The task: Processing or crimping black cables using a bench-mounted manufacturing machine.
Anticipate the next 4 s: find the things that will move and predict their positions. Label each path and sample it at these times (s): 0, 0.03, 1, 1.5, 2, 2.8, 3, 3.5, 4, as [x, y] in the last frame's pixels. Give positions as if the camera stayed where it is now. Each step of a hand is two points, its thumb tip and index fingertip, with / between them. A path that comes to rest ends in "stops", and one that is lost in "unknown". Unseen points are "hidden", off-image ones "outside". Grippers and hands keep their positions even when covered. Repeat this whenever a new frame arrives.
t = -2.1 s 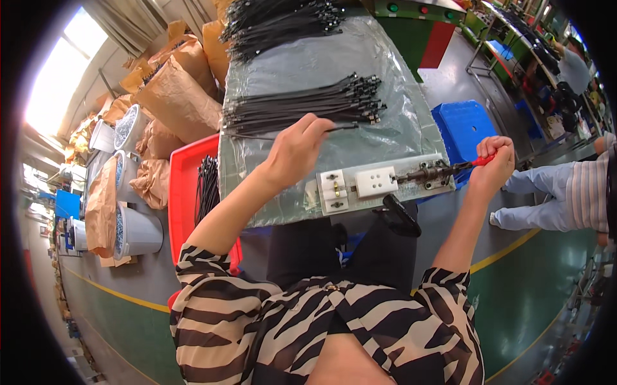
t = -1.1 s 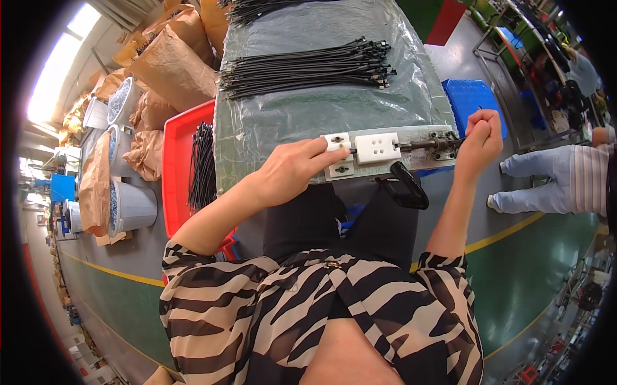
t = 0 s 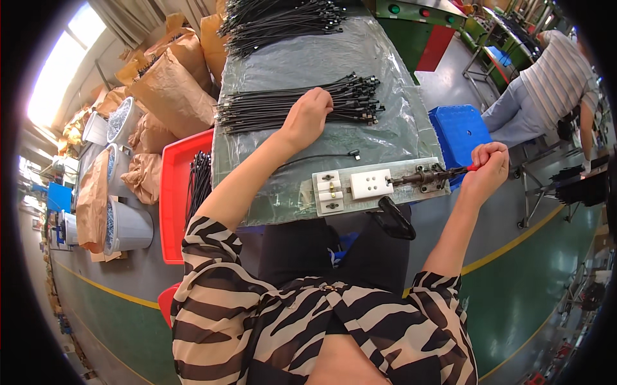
red-handled toggle clamp lever: [473, 167] [473, 167] [440, 178] [458, 162] [465, 153] [472, 166] [468, 169] [442, 170] [469, 166]
black cable with metal ends: hidden hidden [263, 202] [260, 185] [282, 176] [282, 176] [282, 176] [282, 176] hidden
left hand: [329, 110]/[330, 105] [328, 110]/[330, 105] [303, 205]/[332, 196] [301, 184]/[323, 173] [330, 102]/[332, 95] [303, 194]/[318, 185] [295, 199]/[322, 190] [295, 201]/[332, 190] [286, 180]/[307, 169]
right hand: [491, 149]/[489, 150] [491, 149]/[488, 150] [455, 161]/[447, 161] [473, 147]/[468, 147] [482, 137]/[479, 137] [488, 150]/[489, 151] [484, 153]/[485, 154] [452, 157]/[445, 157] [487, 148]/[487, 149]

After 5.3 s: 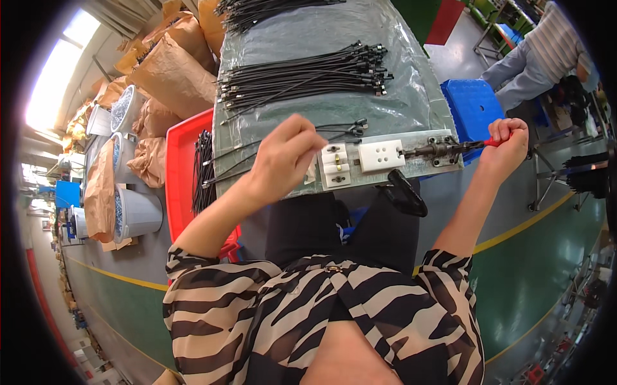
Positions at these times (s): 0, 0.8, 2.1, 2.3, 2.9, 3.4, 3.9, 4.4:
red-handled toggle clamp lever: [492, 142] [459, 146] [495, 142] [493, 138] [490, 145] [475, 142] [439, 149] [504, 147]
black cable with metal ends: [275, 161] [260, 177] [286, 153] hidden hidden hidden hidden hidden
black cable with metal ends: hidden hidden [308, 67] [300, 109] [262, 174] [258, 171] [267, 176] [290, 144]
left hand: [309, 148]/[321, 142] [299, 177]/[334, 168] [336, 59]/[346, 52] [316, 113]/[345, 98] [305, 173]/[337, 160] [298, 173]/[337, 160] [299, 179]/[343, 165] [325, 130]/[344, 120]
right hand: [510, 126]/[510, 124] [474, 129]/[465, 126] [513, 122]/[511, 121] [512, 119]/[512, 118] [508, 129]/[508, 127] [492, 124]/[488, 122] [434, 135]/[432, 139] [523, 127]/[522, 128]

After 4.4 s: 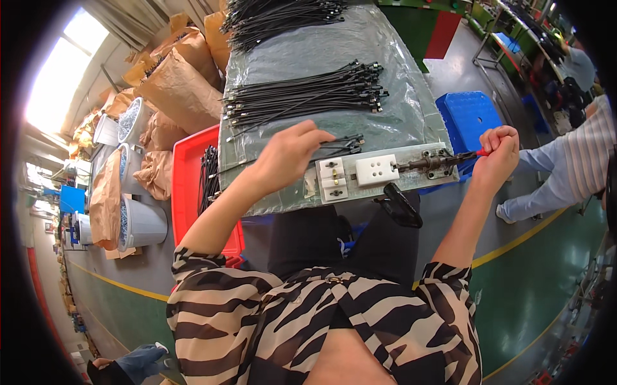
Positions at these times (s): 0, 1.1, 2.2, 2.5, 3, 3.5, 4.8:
red-handled toggle clamp lever: [482, 153] [477, 156] [473, 141] [474, 142] [477, 147] [475, 157] [469, 143]
black cable with metal ends: hidden [275, 187] [282, 154] [285, 158] hidden hidden hidden
black cable with metal ends: hidden hidden hidden hidden [294, 92] [270, 181] [282, 153]
left hand: [315, 146]/[331, 137] [304, 187]/[332, 177] [301, 151]/[320, 139] [331, 104]/[337, 96] [331, 86]/[341, 80] [307, 184]/[321, 179] [323, 131]/[329, 124]
right hand: [500, 132]/[498, 133] [493, 137]/[494, 139] [491, 121]/[489, 122] [493, 123]/[491, 122] [497, 130]/[495, 128] [492, 136]/[491, 135] [487, 125]/[486, 124]

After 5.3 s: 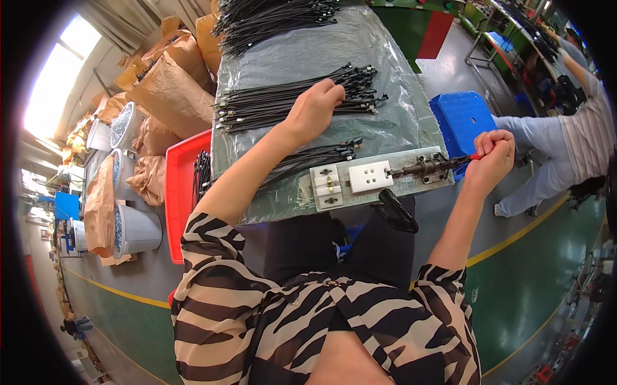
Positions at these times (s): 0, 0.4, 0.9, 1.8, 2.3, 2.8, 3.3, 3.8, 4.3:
red-handled toggle clamp lever: [476, 157] [480, 159] [466, 163] [472, 154] [481, 154] [475, 159] [466, 165] [464, 164] [411, 168]
black cable with metal ends: [297, 106] [277, 183] [266, 201] hidden hidden hidden hidden hidden hidden
black cable with metal ends: hidden hidden hidden hidden [301, 106] [276, 189] [261, 202] [256, 196] [255, 198]
left hand: [337, 104]/[337, 101] [308, 178]/[329, 171] [297, 198]/[324, 191] [317, 138]/[325, 131] [336, 106]/[344, 103] [296, 188]/[320, 178] [291, 204]/[322, 193] stops
right hand: [494, 137]/[493, 136] [496, 142]/[497, 142] [484, 144]/[483, 146] [492, 137]/[492, 135] [500, 137]/[499, 136] [493, 142]/[492, 140] [485, 147]/[484, 146] [482, 146]/[479, 145] [412, 155]/[407, 160]

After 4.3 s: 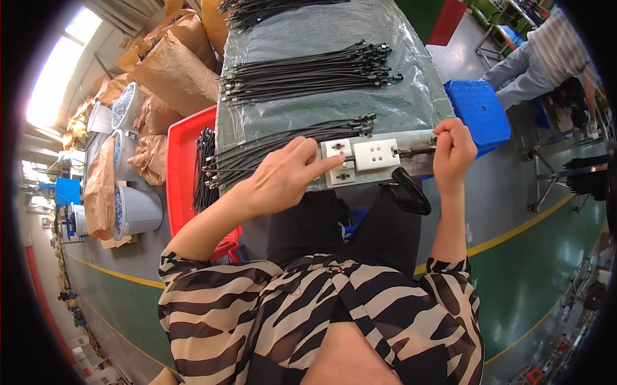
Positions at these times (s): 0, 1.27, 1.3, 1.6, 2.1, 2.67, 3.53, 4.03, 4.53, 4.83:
red-handled toggle clamp lever: [443, 141] [506, 138] [505, 138] [496, 140] [448, 142] [498, 139] [496, 146] [494, 150] [493, 150] [438, 150]
black cable with metal ends: hidden [286, 131] [282, 141] [277, 163] [273, 169] [283, 141] hidden hidden hidden hidden
black cable with metal ends: hidden hidden hidden hidden hidden hidden [310, 120] [272, 178] stops
left hand: [306, 173]/[343, 159] [327, 121]/[358, 112] [321, 133]/[353, 124] [309, 166]/[346, 154] [309, 173]/[349, 163] [309, 134]/[338, 119] [338, 116]/[370, 106] [309, 179]/[347, 169] stops
right hand: [443, 128]/[438, 133] [521, 119]/[522, 120] [522, 120]/[523, 121] [514, 123]/[515, 123] [464, 128]/[456, 127] [519, 120]/[518, 122] unknown

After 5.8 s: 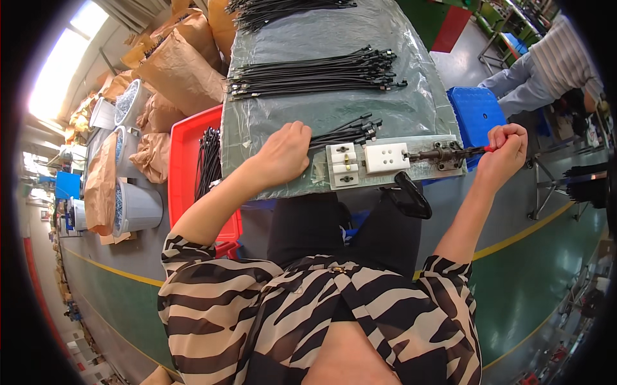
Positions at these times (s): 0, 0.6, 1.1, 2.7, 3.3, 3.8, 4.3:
red-handled toggle clamp lever: [490, 148] [442, 168] [435, 137] [497, 151] [490, 149] [483, 143] [481, 141]
small bundle of black cables: [297, 149] [157, 184] [207, 161] stops
black cable with metal ends: hidden hidden hidden [281, 165] [284, 166] [293, 146] [293, 143]
left hand: [300, 149]/[302, 138] [163, 182]/[158, 181] [190, 112]/[189, 106] [320, 170]/[361, 160] [330, 168]/[370, 158] [332, 158]/[367, 150] [331, 156]/[362, 148]
right hand: [507, 133]/[504, 131] [465, 148]/[461, 147] [459, 118]/[453, 114] [516, 137]/[514, 135] [506, 134]/[503, 131] [499, 128]/[494, 126] [497, 127]/[492, 124]

